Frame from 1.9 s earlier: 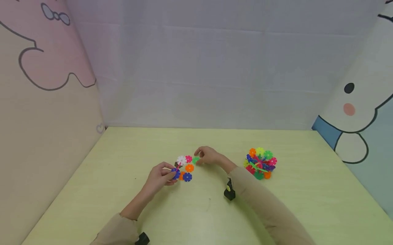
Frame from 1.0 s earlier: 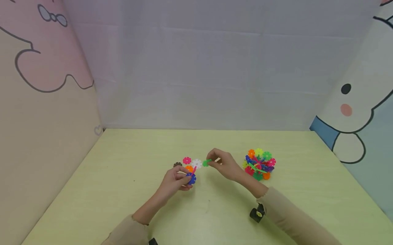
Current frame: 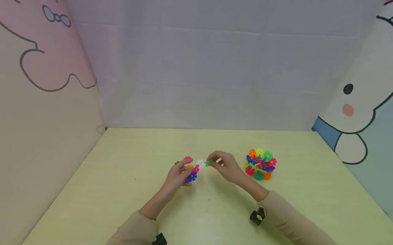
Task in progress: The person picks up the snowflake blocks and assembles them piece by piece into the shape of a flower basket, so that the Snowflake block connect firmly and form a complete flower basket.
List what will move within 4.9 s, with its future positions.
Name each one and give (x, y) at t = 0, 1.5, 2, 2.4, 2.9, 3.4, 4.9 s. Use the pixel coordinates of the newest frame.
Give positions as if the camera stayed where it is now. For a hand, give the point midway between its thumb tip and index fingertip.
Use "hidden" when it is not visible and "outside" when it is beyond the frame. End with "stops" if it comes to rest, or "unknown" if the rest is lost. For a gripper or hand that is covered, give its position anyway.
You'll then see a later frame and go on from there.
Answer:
blue, pink and white snowflake block chain: (196, 169) (166, 172) (170, 173) (180, 177) (192, 178) (193, 177) (173, 170)
green snowflake block: (208, 163) (176, 161) (180, 164) (191, 168) (203, 169) (205, 168) (180, 160)
pink snowflake block: (188, 159) (188, 159) (191, 160) (199, 162) (211, 165) (212, 164) (187, 155)
left hand: (192, 166) (167, 161) (171, 163) (182, 167) (195, 168) (197, 167) (173, 162)
right hand: (206, 163) (191, 156) (191, 162) (196, 162) (207, 164) (209, 162) (191, 171)

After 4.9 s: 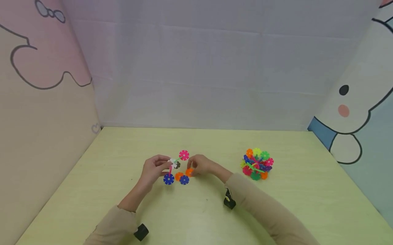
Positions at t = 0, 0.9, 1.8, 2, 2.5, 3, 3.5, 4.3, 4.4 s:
blue, pink and white snowflake block chain: (171, 170) (189, 180) (189, 190) (188, 189) (160, 178) (165, 181) (182, 184) (179, 183) (171, 181)
green snowflake block: (177, 160) (197, 168) (193, 175) (192, 174) (162, 164) (169, 167) (186, 170) (183, 171) (176, 167)
pink snowflake block: (184, 155) (203, 164) (199, 169) (197, 167) (166, 158) (174, 161) (192, 164) (189, 164) (181, 161)
orange snowflake block: (190, 172) (211, 165) (204, 167) (203, 166) (173, 155) (180, 159) (199, 164) (196, 164) (188, 161)
blue snowflake block: (184, 180) (184, 180) (184, 180) (184, 180) (184, 180) (190, 178) (208, 162) (203, 163) (195, 160)
left hand: (170, 162) (188, 170) (197, 165) (196, 165) (165, 156) (172, 158) (190, 161) (187, 161) (180, 159)
right hand: (188, 171) (210, 166) (204, 168) (200, 167) (185, 177) (190, 174) (207, 160) (202, 162) (197, 164)

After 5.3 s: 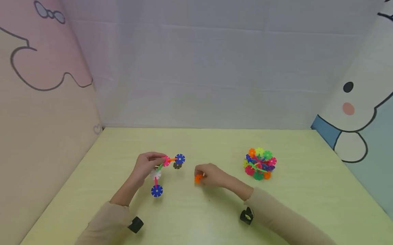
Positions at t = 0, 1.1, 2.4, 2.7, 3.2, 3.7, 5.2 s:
blue, pink and white snowflake block chain: (156, 181) (191, 195) (191, 199) (190, 201) (167, 191) (154, 189) (180, 196)
green snowflake block: (160, 167) (189, 180) (189, 183) (187, 185) (164, 176) (150, 174) hidden
pink snowflake block: (166, 161) (192, 171) (192, 174) (191, 176) (166, 167) (153, 166) hidden
orange snowflake block: (173, 160) (198, 167) (198, 168) (197, 169) (171, 161) (158, 159) hidden
blue snowflake block: (180, 159) (204, 163) (205, 164) (203, 166) (178, 157) (164, 155) (197, 167)
orange snowflake block: (199, 179) (213, 161) (213, 165) (211, 166) (185, 158) (172, 156) (205, 171)
dark brown snowflake block: (177, 165) (177, 165) (177, 165) (177, 165) (177, 165) (177, 166) (212, 173)
left hand: (164, 159) (190, 169) (201, 161) (201, 163) (174, 155) (160, 152) (196, 163)
right hand: (196, 180) (211, 163) (210, 167) (208, 169) (193, 161) (176, 166) (208, 171)

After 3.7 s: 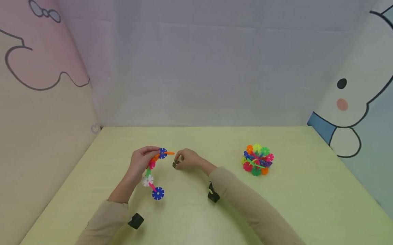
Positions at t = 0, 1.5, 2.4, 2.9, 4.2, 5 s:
blue, pink and white snowflake block chain: (152, 186) (179, 193) (186, 179) (190, 165) (177, 152) (198, 148)
green snowflake block: (149, 172) hidden hidden (196, 153) (182, 141) (206, 141)
pink snowflake block: (152, 164) hidden (194, 159) (203, 149) (189, 136) (213, 137)
orange snowflake block: (156, 157) hidden (202, 159) (211, 151) (196, 136) (221, 140)
blue snowflake block: (162, 153) (196, 164) (209, 158) (218, 153) (203, 137) (227, 142)
orange snowflake block: (170, 153) (203, 168) (215, 163) hidden (207, 143) (229, 149)
dark brown snowflake block: (176, 164) (211, 169) (220, 169) (223, 167) (211, 148) (230, 155)
multicolored snowflake block basket: (257, 160) (257, 160) (257, 160) (257, 160) (223, 166) (212, 174)
left hand: (158, 150) (195, 160) (195, 159) (194, 158) (179, 147) (196, 152)
right hand: (175, 164) (206, 168) (210, 156) (213, 152) (227, 156) (226, 158)

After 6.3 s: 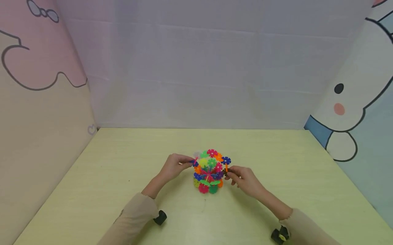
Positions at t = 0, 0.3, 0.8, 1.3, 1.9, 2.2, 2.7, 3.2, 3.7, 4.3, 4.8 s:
blue, pink and white snowflake block chain: (196, 159) (196, 159) (197, 159) (197, 161) (197, 161) (199, 161) (201, 161) (201, 152) (199, 149) (199, 153) (195, 156)
green snowflake block: (204, 154) (204, 154) (205, 155) (207, 153) (206, 153) (205, 150) (207, 149) (201, 140) (198, 138) (199, 142) (204, 148)
pink snowflake block: (212, 153) (212, 153) (213, 154) (214, 151) (213, 150) (211, 145) (214, 143) (204, 134) (200, 132) (201, 135) (212, 146)
orange snowflake block: (219, 157) (219, 156) (220, 158) (221, 153) (221, 152) (218, 146) (220, 145) (208, 135) (204, 133) (206, 136) (219, 150)
blue snowflake block: (226, 161) (226, 160) (226, 161) (227, 153) (226, 151) (221, 144) (223, 142) (211, 135) (207, 133) (209, 136) (224, 151)
orange snowflake block: (227, 167) (226, 167) (226, 168) (228, 159) (227, 158) (223, 149) (225, 148) (216, 140) (212, 138) (214, 141) (224, 157)
dark brown snowflake block: (227, 172) (226, 172) (226, 173) (228, 164) (228, 161) (223, 153) (225, 151) (217, 145) (215, 143) (216, 146) (224, 161)
multicolored snowflake block basket: (209, 176) (209, 176) (209, 176) (212, 173) (211, 173) (210, 169) (211, 165) (211, 162) (209, 162) (210, 165) (207, 172)
right hand: (225, 175) (224, 174) (226, 175) (226, 165) (216, 179) (213, 177) (203, 175) (207, 165) (206, 160) (206, 164) (225, 160)

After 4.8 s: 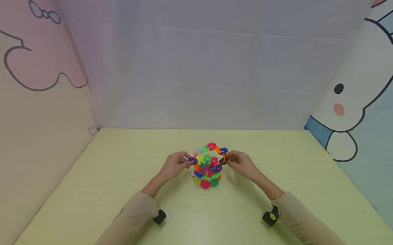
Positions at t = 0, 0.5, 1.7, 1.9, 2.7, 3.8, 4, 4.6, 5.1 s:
blue, pink and white snowflake block chain: (195, 157) (194, 156) (189, 141) (188, 142) (188, 141) (188, 141) (188, 141) (187, 142) (187, 150)
green snowflake block: (204, 148) (203, 150) (194, 134) (192, 133) (192, 132) (193, 132) (194, 132) (194, 135) (194, 144)
pink snowflake block: (212, 146) (211, 148) (200, 131) (197, 130) (198, 129) (199, 130) (200, 130) (201, 133) (202, 143)
orange snowflake block: (219, 150) (218, 152) (206, 136) (202, 133) (202, 132) (204, 133) (205, 133) (207, 137) (208, 147)
blue snowflake block: (223, 151) (224, 154) (211, 139) (206, 135) (206, 134) (209, 136) (209, 136) (211, 141) (215, 150)
orange snowflake block: (224, 157) (225, 161) (212, 146) (208, 142) (208, 141) (209, 143) (210, 143) (212, 148) (215, 156)
dark brown snowflake block: (223, 161) (225, 165) (212, 153) (209, 150) (208, 149) (209, 150) (209, 150) (211, 155) (213, 160)
multicolored snowflake block basket: (207, 171) (207, 172) (202, 160) (202, 158) (202, 157) (201, 158) (201, 158) (200, 162) (200, 164)
left hand: (191, 162) (204, 172) (207, 160) (205, 156) (204, 154) (206, 155) (207, 155) (208, 161) (210, 168)
right hand: (225, 160) (226, 164) (213, 152) (210, 148) (208, 148) (210, 149) (210, 150) (212, 155) (215, 161)

